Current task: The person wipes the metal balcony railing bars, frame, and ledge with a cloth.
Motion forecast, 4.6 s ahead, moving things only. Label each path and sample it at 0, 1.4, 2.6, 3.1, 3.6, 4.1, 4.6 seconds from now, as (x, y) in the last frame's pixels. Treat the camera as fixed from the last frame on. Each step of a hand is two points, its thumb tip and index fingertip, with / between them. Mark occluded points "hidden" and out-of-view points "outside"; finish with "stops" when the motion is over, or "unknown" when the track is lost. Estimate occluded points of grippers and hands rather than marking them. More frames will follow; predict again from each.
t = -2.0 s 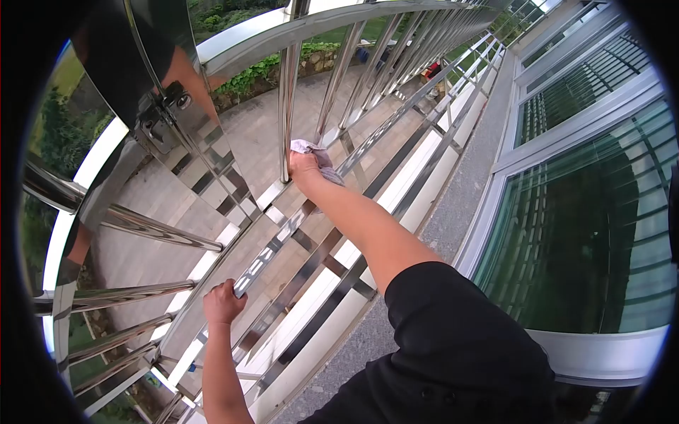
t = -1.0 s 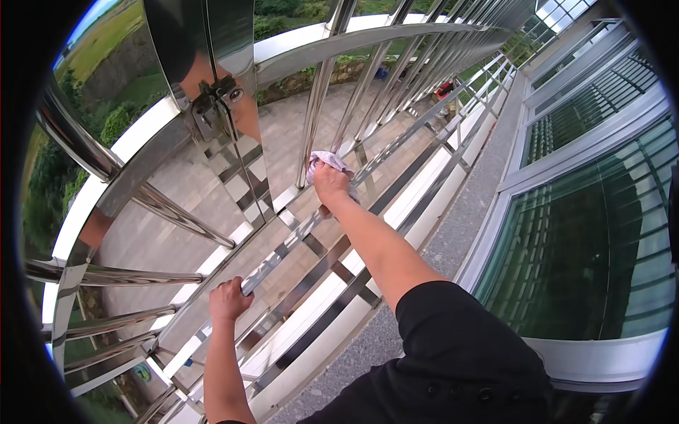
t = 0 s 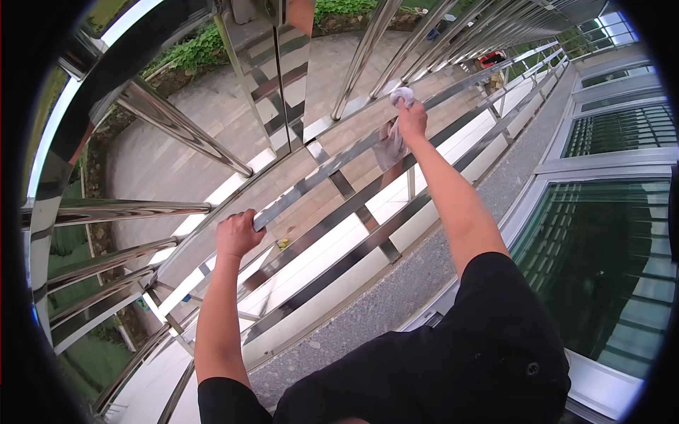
light purple cloth: (395, 127) (396, 117) (382, 124) (359, 148) (355, 113) (323, 124) (351, 154)
right hand: (396, 101)/(399, 101) (400, 101)/(395, 92) (371, 113)/(372, 110) (348, 115)/(341, 104) (346, 133)/(347, 120) (315, 140)/(315, 124) (324, 117)/(324, 114)

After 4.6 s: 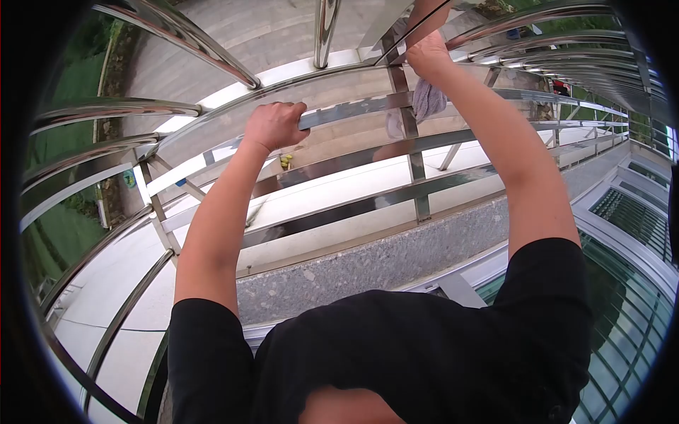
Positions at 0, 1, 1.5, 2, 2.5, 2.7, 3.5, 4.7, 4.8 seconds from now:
light purple cloth: (428, 99) (446, 97) (524, 136) (505, 163) (372, 241) (392, 182) (413, 81) (411, 95) (409, 96)
left hand: (302, 125)/(298, 115) (301, 127)/(305, 108) (444, 190)/(443, 133) (389, 182)/(401, 156) (404, 189)/(395, 161) (412, 157)/(403, 134) (432, 57)/(427, 46) (445, 93)/(440, 89) (445, 94)/(440, 90)
right hand: (419, 51)/(419, 49) (447, 90)/(446, 83) (602, 155)/(589, 109) (490, 200)/(479, 153) (455, 337)/(446, 324) (505, 193)/(490, 192) (458, 72)/(461, 76) (455, 75)/(454, 77) (455, 75)/(454, 77)

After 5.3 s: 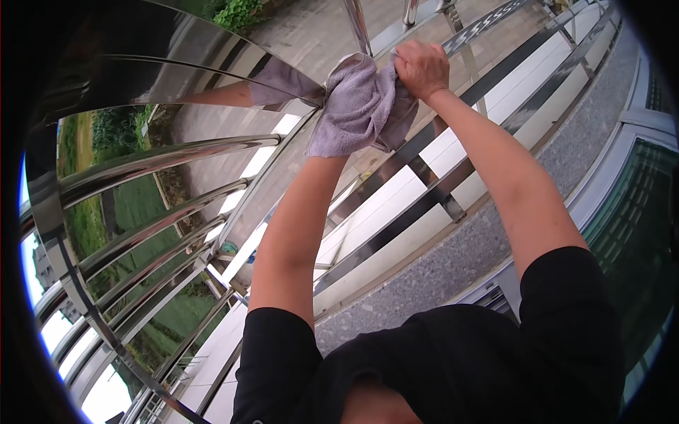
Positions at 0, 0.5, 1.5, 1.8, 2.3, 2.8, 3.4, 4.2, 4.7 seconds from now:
light purple cloth: (359, 108) (368, 95) (391, 85) (392, 84) (375, 104) (304, 210) (283, 219) (303, 180) (290, 191)
left hand: (387, 82)/(379, 80) (382, 67)/(365, 68) (403, 119)/(402, 90) (397, 114)/(398, 84) (412, 152)/(400, 111) (268, 277)/(265, 267) (327, 280)/(299, 251) (276, 232)/(262, 228) (254, 257)/(242, 256)
right hand: (400, 54)/(402, 58) (394, 51)/(393, 40) (403, 37)/(409, 36) (406, 34)/(408, 37) (371, 80)/(364, 79) (374, 100)/(371, 93) (272, 154)/(266, 125) (253, 104)/(249, 87) (278, 159)/(253, 125)

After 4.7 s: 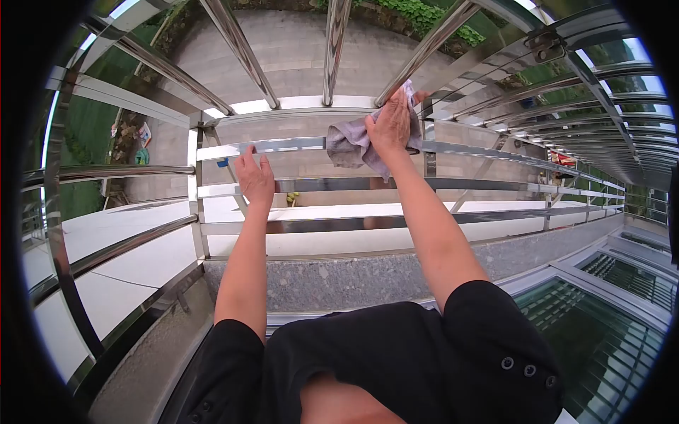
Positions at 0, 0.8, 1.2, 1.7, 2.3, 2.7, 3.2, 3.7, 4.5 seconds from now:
light purple cloth: (361, 140) (377, 141) (410, 154) (368, 130) (447, 64) (412, 37) (370, 102) (386, 168) (373, 263)
left hand: (264, 159)/(253, 148) (258, 152)/(248, 147) (258, 151)/(248, 147) (258, 151)/(248, 146) (258, 154)/(249, 149) (258, 152)/(248, 146) (259, 151)/(250, 146) (312, 146)/(305, 130) (346, 261)/(329, 220)
right hand: (373, 115)/(399, 86) (395, 132)/(392, 115) (429, 152)/(433, 126) (368, 110)/(383, 89) (465, 56)/(483, 48) (418, 13)/(493, 17) (375, 96)/(400, 79) (440, 160)/(423, 138) (387, 261)/(395, 223)

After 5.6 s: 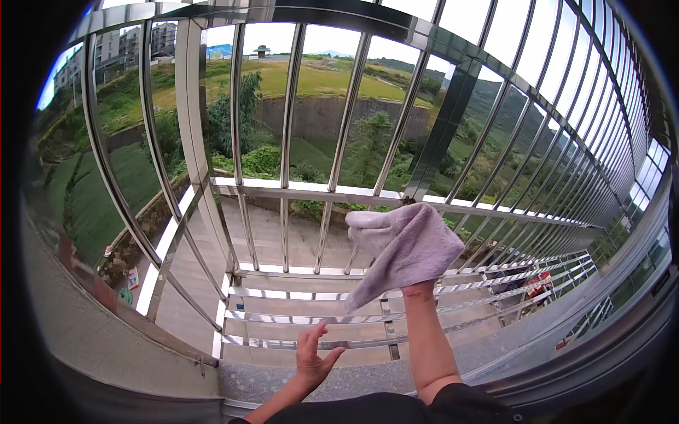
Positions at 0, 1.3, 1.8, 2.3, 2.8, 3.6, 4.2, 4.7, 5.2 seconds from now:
light purple cloth: (405, 249) (432, 153) (441, 129) (390, 157) (388, 187) (423, 180) (395, 203) (339, 213) (355, 224)
left hand: (339, 347)/(326, 325) (272, 382)/(270, 374) (279, 383)/(279, 375) (284, 376)/(286, 370) (288, 380)/(289, 373) (280, 398)/(281, 392) (276, 394)/(278, 389) (273, 391)/(274, 386) (261, 396)/(261, 391)
right hand: (435, 233)/(416, 214) (410, 132)/(408, 131) (439, 50)/(460, 41) (393, 98)/(415, 91) (371, 164)/(387, 156) (410, 165)/(406, 160) (380, 181)/(380, 168) (327, 218)/(320, 204) (337, 211)/(334, 207)

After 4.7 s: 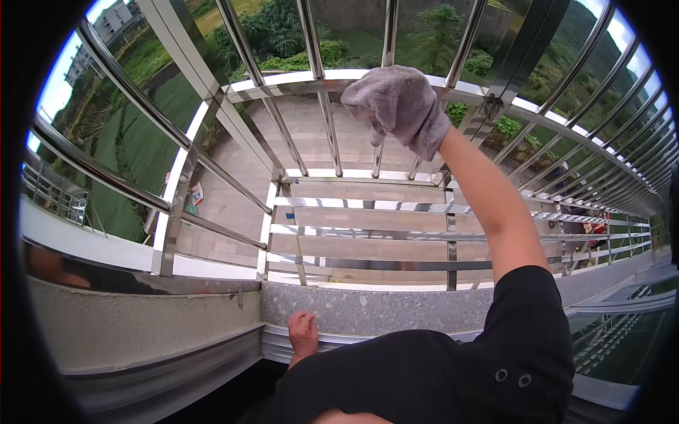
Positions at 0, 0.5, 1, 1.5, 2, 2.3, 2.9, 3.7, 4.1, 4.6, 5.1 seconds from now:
light purple cloth: (398, 108) (419, 129) (429, 132) (438, 135) (394, 148) (445, 162) (326, 172) (115, 41) (191, 76) hidden hidden
left hand: (312, 321)/(314, 316) (298, 328)/(298, 324) (297, 341)/(292, 337) (294, 350)/(290, 344) (266, 347)/(264, 335) (267, 365)/(264, 359) (247, 385)/(244, 380) (266, 344)/(262, 339) (273, 341)/(270, 335) unknown
right hand: (380, 116)/(369, 97) (392, 108)/(387, 101) (406, 108)/(404, 103) (418, 78)/(403, 85) (407, 82)/(400, 58) (433, 67)/(428, 46) (284, 87)/(266, 74) unknown

